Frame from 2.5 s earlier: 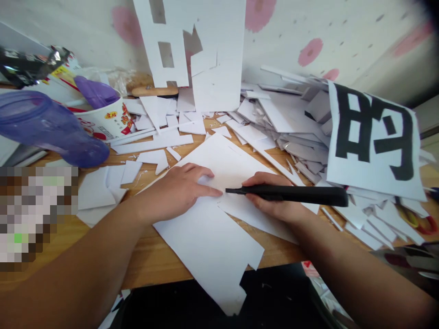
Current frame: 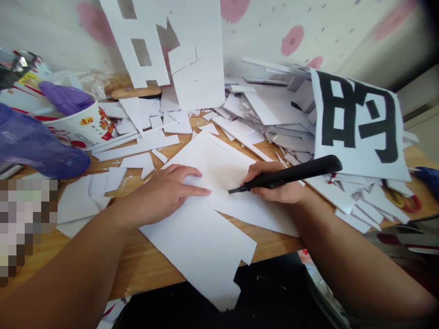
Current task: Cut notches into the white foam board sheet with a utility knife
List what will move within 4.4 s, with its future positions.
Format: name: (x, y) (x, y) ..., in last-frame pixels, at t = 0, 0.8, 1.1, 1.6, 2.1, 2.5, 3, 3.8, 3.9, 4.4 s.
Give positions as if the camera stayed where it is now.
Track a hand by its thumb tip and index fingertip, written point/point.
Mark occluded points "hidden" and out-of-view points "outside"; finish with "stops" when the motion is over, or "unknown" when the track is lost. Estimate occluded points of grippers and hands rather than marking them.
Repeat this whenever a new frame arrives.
black utility knife: (288, 175) (317, 161) (390, 219) (358, 183) (290, 206) (280, 213) (273, 224) (269, 235) (270, 237) (277, 254)
left hand: (182, 189)/(211, 195) (181, 190)/(209, 195) (182, 178)/(192, 168) (164, 171)/(166, 155) (206, 218)/(218, 194) (208, 228)/(221, 195) stops
right hand: (252, 191)/(246, 185) (274, 171)/(275, 163) (321, 201)/(325, 195) (315, 170)/(315, 166) (246, 191)/(250, 181) (240, 195)/(242, 186) (237, 202)/(236, 193) (239, 207)/(237, 201) (240, 209)/(238, 203) (246, 220)/(242, 212)

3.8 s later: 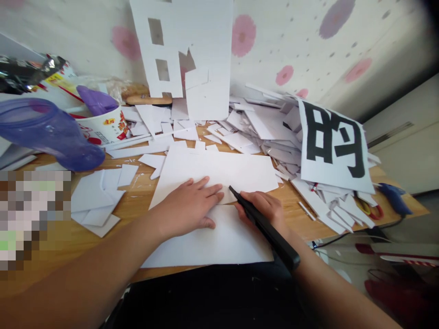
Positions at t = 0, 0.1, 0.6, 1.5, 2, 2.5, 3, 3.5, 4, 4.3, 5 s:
black utility knife: (265, 228) (266, 229) (272, 242) (277, 249) (284, 254) (281, 219) (279, 190) (263, 189) (262, 200) (266, 202) (279, 211)
left hand: (212, 225)/(222, 195) (211, 225)/(223, 195) (213, 225)/(222, 195) (212, 225)/(223, 196) (213, 226)/(223, 196) (202, 204)/(205, 201) (199, 209)/(207, 191) (196, 208)/(208, 196) stops
right hand: (240, 205)/(239, 199) (241, 207)/(240, 200) (246, 216)/(244, 208) (250, 220)/(246, 211) (252, 222)/(250, 216) unknown

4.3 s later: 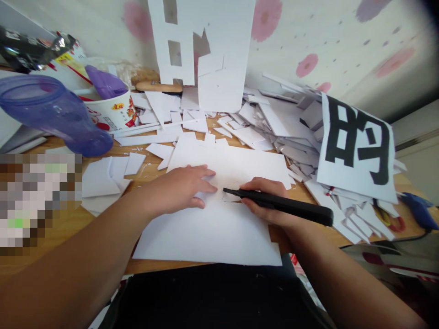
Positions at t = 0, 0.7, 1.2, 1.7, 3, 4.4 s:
black utility knife: (280, 204) (294, 215) (316, 197) (272, 165) (274, 169) (286, 160)
left hand: (201, 202)/(214, 192) (203, 204)/(214, 192) (201, 201)/(213, 192) (202, 202)/(215, 193) (202, 205)/(216, 194) (204, 211)/(217, 195)
right hand: (244, 201)/(242, 193) (257, 209)/(254, 201) (277, 196)/(277, 185) (243, 179)/(241, 175) (248, 184)/(244, 179) (257, 175)/(253, 168)

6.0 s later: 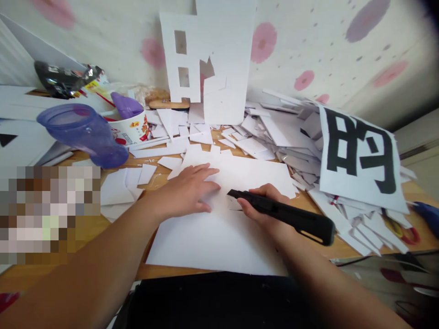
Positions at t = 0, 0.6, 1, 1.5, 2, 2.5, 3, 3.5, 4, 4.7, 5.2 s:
black utility knife: (283, 213) (294, 216) (290, 219) (264, 225) (251, 253) (252, 252) (274, 225) (302, 201) (276, 167) (259, 171) (256, 169)
left hand: (208, 210)/(217, 190) (209, 216)/(224, 199) (207, 220)/(226, 204) (212, 222)/(226, 203) (214, 222)/(227, 203) (213, 223)/(227, 205) (212, 223)/(226, 205) (211, 221)/(227, 204) stops
right hand: (237, 201)/(249, 197) (248, 205)/(255, 202) (244, 206)/(253, 205) (224, 212)/(244, 214) (218, 224)/(237, 226) (216, 224)/(235, 227) (231, 214)/(243, 216) (254, 201)/(261, 196) (260, 180)/(254, 173) (239, 182)/(245, 181) (235, 183)/(241, 181)

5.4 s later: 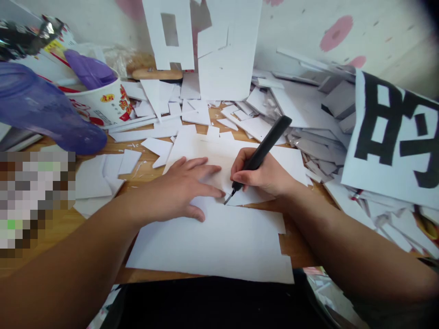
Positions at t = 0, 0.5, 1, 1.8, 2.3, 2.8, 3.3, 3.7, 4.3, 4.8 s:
black utility knife: (260, 155) (255, 149) (257, 146) (259, 148) (274, 156) (304, 200) (308, 205) (302, 206) (299, 221) (315, 227)
right hand: (231, 179)/(238, 174) (231, 170)/(239, 169) (234, 164)/(241, 163) (236, 163)/(242, 163) (244, 163)/(252, 167) (263, 193)/(268, 191) (261, 194)/(273, 195) (253, 196)/(267, 197) (250, 205)/(263, 212) (264, 211)/(274, 217)

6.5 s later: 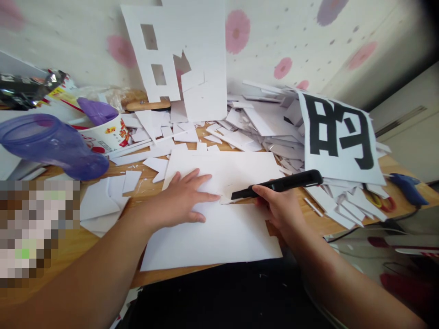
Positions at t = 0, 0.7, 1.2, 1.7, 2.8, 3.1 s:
black utility knife: (284, 190) (281, 184) (279, 185) (276, 179) (285, 182) (286, 182)
small white foam offcut: hidden hidden hidden hidden (215, 195) (193, 181)
left hand: (203, 219)/(218, 200) (203, 219)/(218, 200) (203, 218)/(219, 200) (201, 218)/(219, 201) (209, 191)/(211, 193) (192, 177)/(194, 178)

